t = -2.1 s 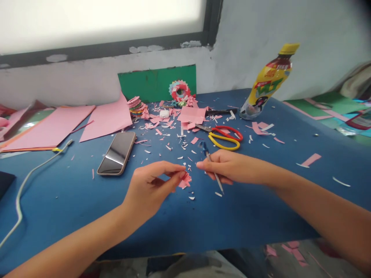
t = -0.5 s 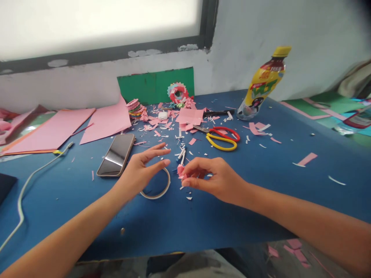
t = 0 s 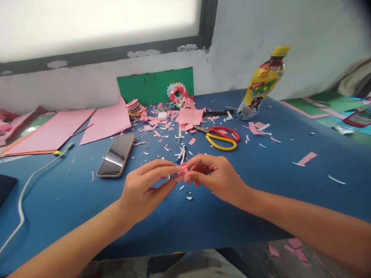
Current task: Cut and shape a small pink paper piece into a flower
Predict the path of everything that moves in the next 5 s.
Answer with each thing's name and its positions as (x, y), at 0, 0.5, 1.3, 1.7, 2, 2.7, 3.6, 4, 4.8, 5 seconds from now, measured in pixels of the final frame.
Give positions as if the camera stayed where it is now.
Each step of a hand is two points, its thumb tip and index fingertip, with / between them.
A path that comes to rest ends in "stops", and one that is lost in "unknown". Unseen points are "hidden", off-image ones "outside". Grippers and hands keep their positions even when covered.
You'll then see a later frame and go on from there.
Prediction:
small pink paper flower: (183, 170) (181, 171) (182, 169) (184, 174) (182, 174) (183, 179) stops
left hand: (177, 178)/(183, 175) (180, 179)/(185, 175) (176, 180)/(186, 175) (180, 183)/(184, 177) (180, 183)/(184, 178) (181, 188)/(185, 183) (184, 185)/(183, 183) (184, 185)/(184, 183) stops
right hand: (183, 177)/(183, 173) (181, 179)/(181, 176) (184, 172)/(182, 166) (189, 175)/(184, 169) (187, 177)/(186, 173) (195, 185)/(186, 187) (201, 188)/(191, 198) (201, 194)/(192, 199) (207, 199)/(191, 197) (206, 197)/(190, 199)

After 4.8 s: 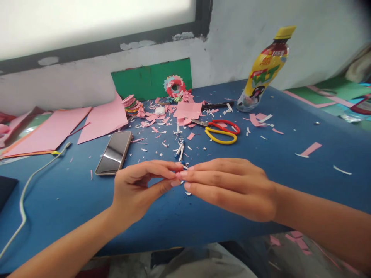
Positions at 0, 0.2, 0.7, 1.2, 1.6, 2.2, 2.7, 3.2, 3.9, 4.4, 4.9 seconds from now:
left hand: (178, 183)/(179, 179) (178, 183)/(181, 180) (178, 187)/(182, 176) (180, 175)/(183, 169) (182, 184)/(184, 174) (182, 180)/(182, 171) (181, 173)/(182, 168) (182, 174)/(182, 167) (182, 182)/(188, 172) (182, 176)/(188, 167) (185, 181)/(183, 173)
right hand: (203, 196)/(186, 194) (202, 194)/(185, 197) (198, 181)/(187, 189) (192, 175)/(186, 179) (194, 176)/(187, 180) (186, 185)/(188, 179) (188, 177)/(183, 180) (189, 177)/(184, 180) (187, 173)/(187, 176) (185, 171)/(186, 174) (181, 180)/(181, 178)

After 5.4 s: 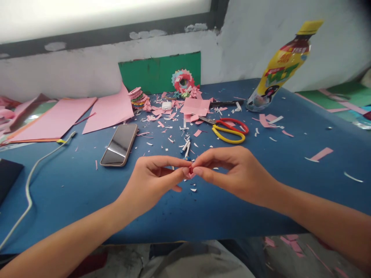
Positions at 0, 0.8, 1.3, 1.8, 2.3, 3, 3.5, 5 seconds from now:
small pink paper flower: (190, 171) (190, 178) (193, 171) (193, 172) (193, 174) (196, 177) (195, 175) (188, 168)
left hand: (194, 170)/(194, 166) (193, 174)/(194, 174) (192, 176)/(196, 170) (192, 180)/(195, 171) (189, 181)/(197, 173) (191, 180)/(200, 181) (190, 176)/(196, 176) (187, 175)/(188, 161)
right hand: (194, 172)/(190, 173) (200, 179)/(195, 182) (203, 174)/(197, 178) (197, 172)/(196, 174) (195, 176)/(197, 176) (196, 176)/(195, 179) (199, 173)/(192, 175) (187, 173)/(186, 165)

